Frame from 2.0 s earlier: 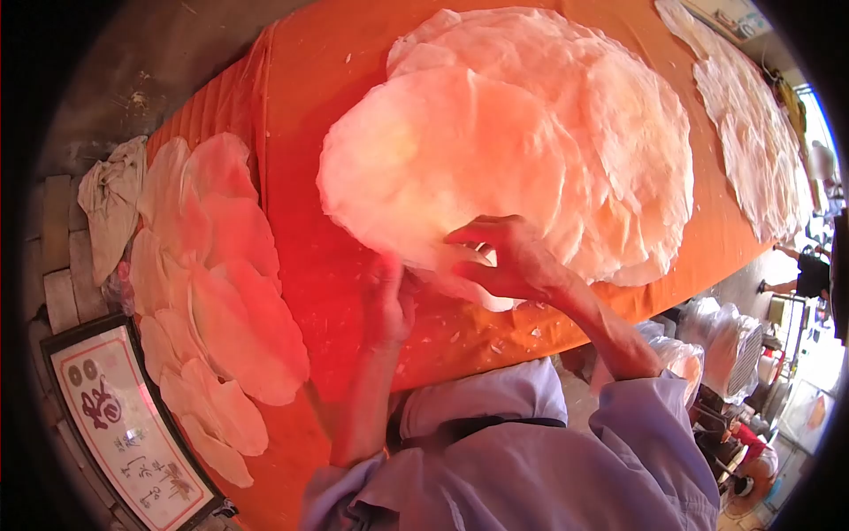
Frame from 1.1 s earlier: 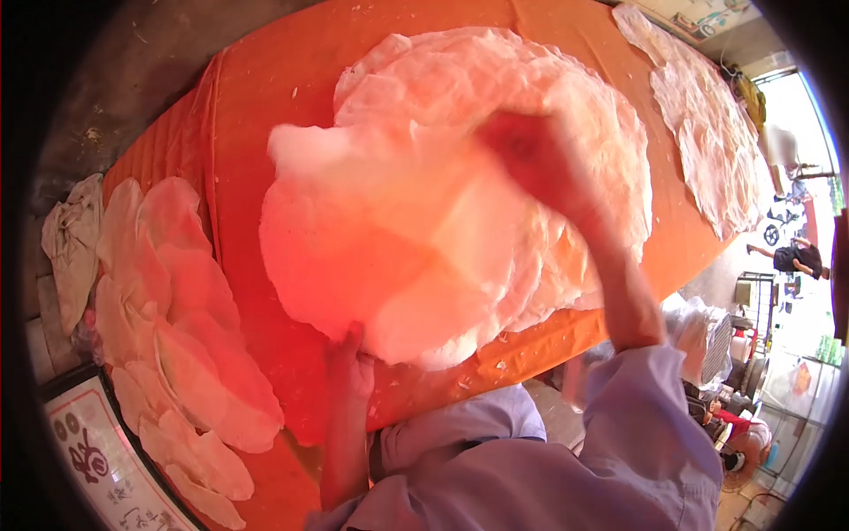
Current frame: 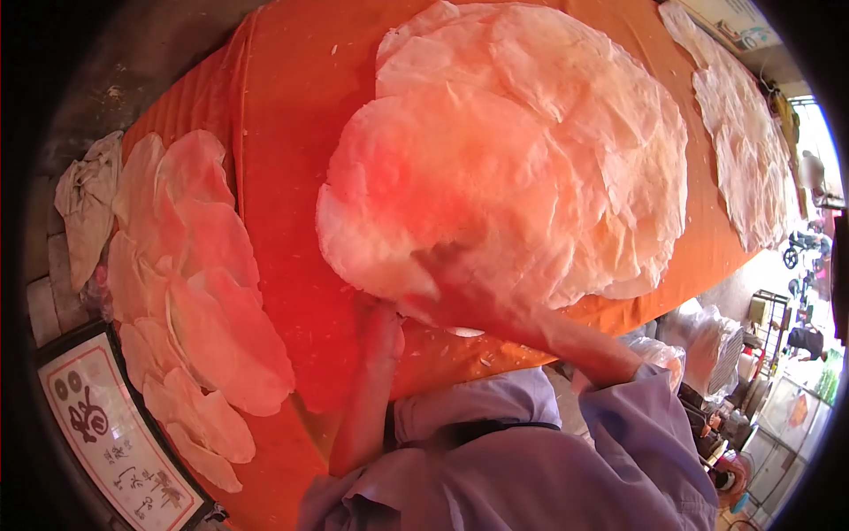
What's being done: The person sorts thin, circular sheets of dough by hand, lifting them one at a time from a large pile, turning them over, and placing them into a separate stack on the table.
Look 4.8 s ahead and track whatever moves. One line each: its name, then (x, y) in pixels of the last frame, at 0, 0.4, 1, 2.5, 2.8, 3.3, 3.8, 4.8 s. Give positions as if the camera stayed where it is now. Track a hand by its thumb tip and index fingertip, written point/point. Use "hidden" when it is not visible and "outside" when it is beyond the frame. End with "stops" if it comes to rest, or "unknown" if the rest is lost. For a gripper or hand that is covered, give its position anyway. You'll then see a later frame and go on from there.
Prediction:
thin round dough sheet: (418, 199) (431, 203) (560, 7) (485, 101) (485, 101) (485, 101) (485, 101) hidden
thin round dough sheet: hidden hidden (431, 242) (404, 242) (408, 258) (398, 256) (597, 116) (525, 135)
thin round dough sheet: hidden hidden hidden hidden hidden hidden (371, 300) (522, 149)
left hand: (393, 284)/(388, 271) (391, 286)/(387, 270) (354, 323)/(355, 314) (342, 363)/(355, 353) (355, 364)/(355, 349) (365, 380)/(357, 364) (339, 383)/(331, 365) unknown

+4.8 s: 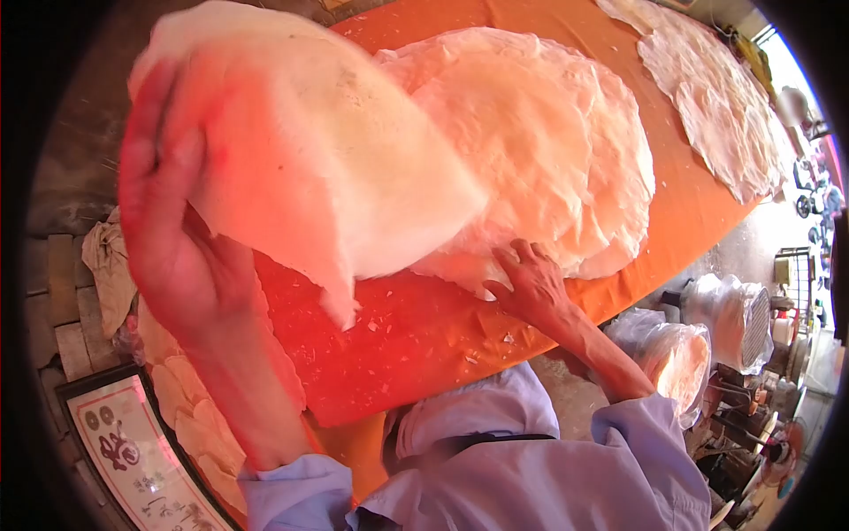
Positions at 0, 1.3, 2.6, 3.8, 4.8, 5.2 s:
thin round dough sheet: (305, 146) (198, 389) (516, 42) (558, 65) (565, 93) (565, 93)
thin round dough sheet: hidden hidden (231, 310) (231, 310) (280, 307) (336, 251)
left hand: (195, 148)/(192, 81) (245, 405)/(229, 393) (219, 368)/(216, 361) (322, 335)/(308, 312) (322, 377)/(314, 359) (301, 369)/(296, 352)
right hand: (495, 284)/(499, 253) (246, 390)/(256, 389) (591, 87)/(579, 78) (535, 127)/(525, 109) (324, 306)/(337, 302) (339, 209)/(330, 200)

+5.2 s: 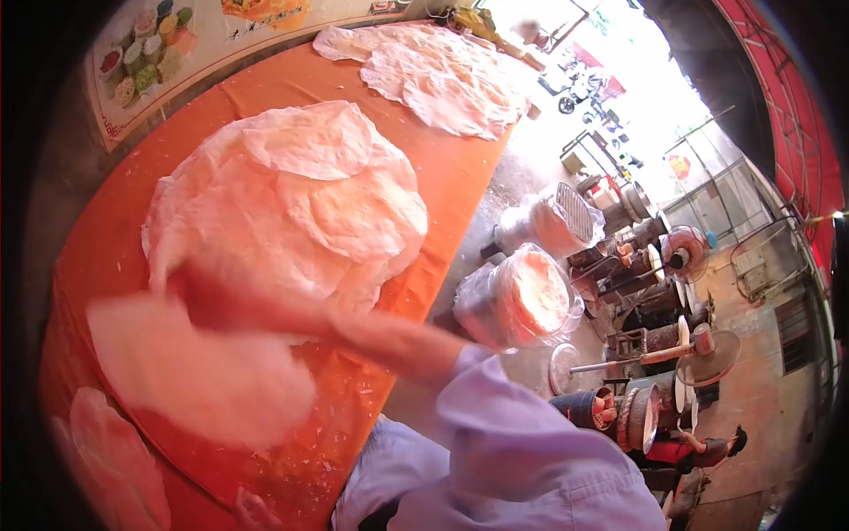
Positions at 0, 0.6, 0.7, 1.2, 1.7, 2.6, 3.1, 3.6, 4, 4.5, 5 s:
thin round dough sheet: (206, 372) (232, 263) (232, 263) (232, 263) (232, 263) (232, 263) (232, 263) hidden hidden hidden hidden
thin round dough sheet: hidden (114, 449) (114, 449) (119, 459) (116, 457) (159, 465) (181, 436) (132, 283) (177, 277) hidden hidden
thin round dough sheet: hidden hidden hidden hidden hidden hidden hidden (210, 462) (182, 445) (204, 199) (243, 245)
left hand: (255, 498)/(240, 489) (176, 514)/(159, 510) (176, 517)/(161, 514) outside (218, 530)/(216, 522) (196, 527)/(190, 500) (237, 502)/(228, 494) (233, 530)/(225, 516) (197, 523)/(192, 500) (160, 517)/(144, 513) outside/(150, 526)
right hand: (194, 309)/(184, 307) (266, 386)/(248, 368) (244, 423)/(231, 411) (130, 430)/(142, 430) (115, 425)/(121, 417) (216, 518)/(194, 505) (216, 506)/(212, 499) (181, 185)/(186, 187) (200, 477)/(182, 449) (234, 173)/(239, 161) (174, 434)/(176, 430)

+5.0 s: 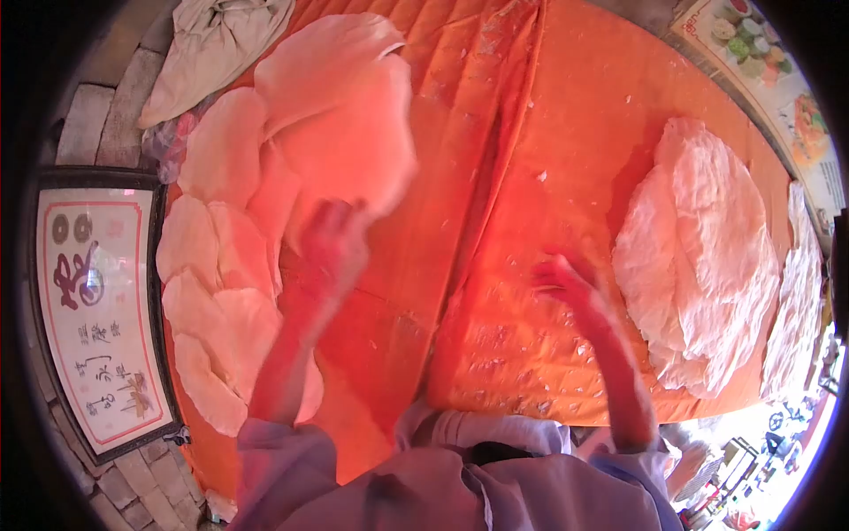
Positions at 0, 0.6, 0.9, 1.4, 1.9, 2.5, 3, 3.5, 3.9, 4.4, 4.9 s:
thin round dough sheet: (348, 153) (435, 246) (483, 274) (485, 270) (501, 265) (705, 292) (728, 321) hidden hidden hidden hidden
thin round dough sheet: hidden hidden hidden hidden hidden (472, 286) (536, 291) (703, 246) (689, 261) stops
thin round dough sheet: (318, 64) (318, 64) (318, 64) (318, 64) (318, 64) (318, 64) (318, 64) (318, 64) (318, 64) (339, 82) (445, 219)
left hand: (360, 226)/(367, 213) (374, 335)/(404, 317) (387, 326)/(413, 306) (412, 329)/(424, 311) (432, 324)/(442, 310) (398, 328)/(402, 311) (547, 344)/(566, 317) (443, 294)/(438, 278) (353, 183)/(350, 159) (339, 141)/(345, 132) (449, 357)/(464, 356)
right hand: (563, 260)/(551, 249) (508, 300)/(509, 267) (556, 336)/(580, 302) (443, 362)/(454, 323) (459, 336)/(465, 329) (757, 326)/(760, 328) (588, 345)/(592, 317) (762, 315)/(756, 306) (718, 348)/(730, 344) (607, 312)/(612, 293) (516, 282)/(517, 265)

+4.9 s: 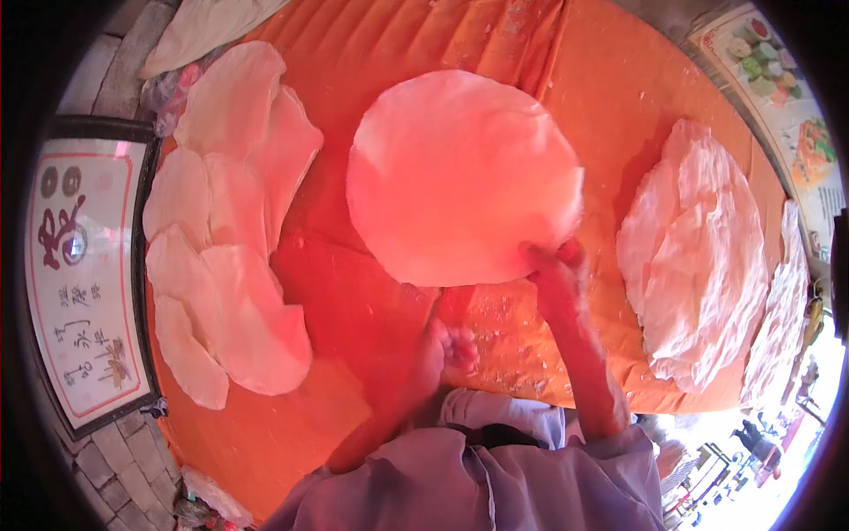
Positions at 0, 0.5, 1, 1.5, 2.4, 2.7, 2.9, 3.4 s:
thin round dough sheet: (464, 179) (509, 250) (515, 242) (522, 249) (716, 237) (727, 269) (727, 269) hidden
thin round dough sheet: hidden hidden hidden hidden (477, 246) (506, 231) (533, 232) (675, 238)
left hand: (451, 326)/(465, 327) (419, 302)/(444, 274) (457, 300)/(458, 282) (462, 306)/(457, 287) (425, 319)/(421, 284) (499, 308)/(502, 276) (544, 313)/(554, 284) (370, 365)/(358, 353)
right hand: (532, 249)/(533, 232) (507, 345)/(526, 309) (476, 338)/(487, 309) (482, 325)/(489, 311) (770, 273)/(777, 275) (565, 365)/(570, 315) (662, 327)/(666, 304) (724, 322)/(736, 314)

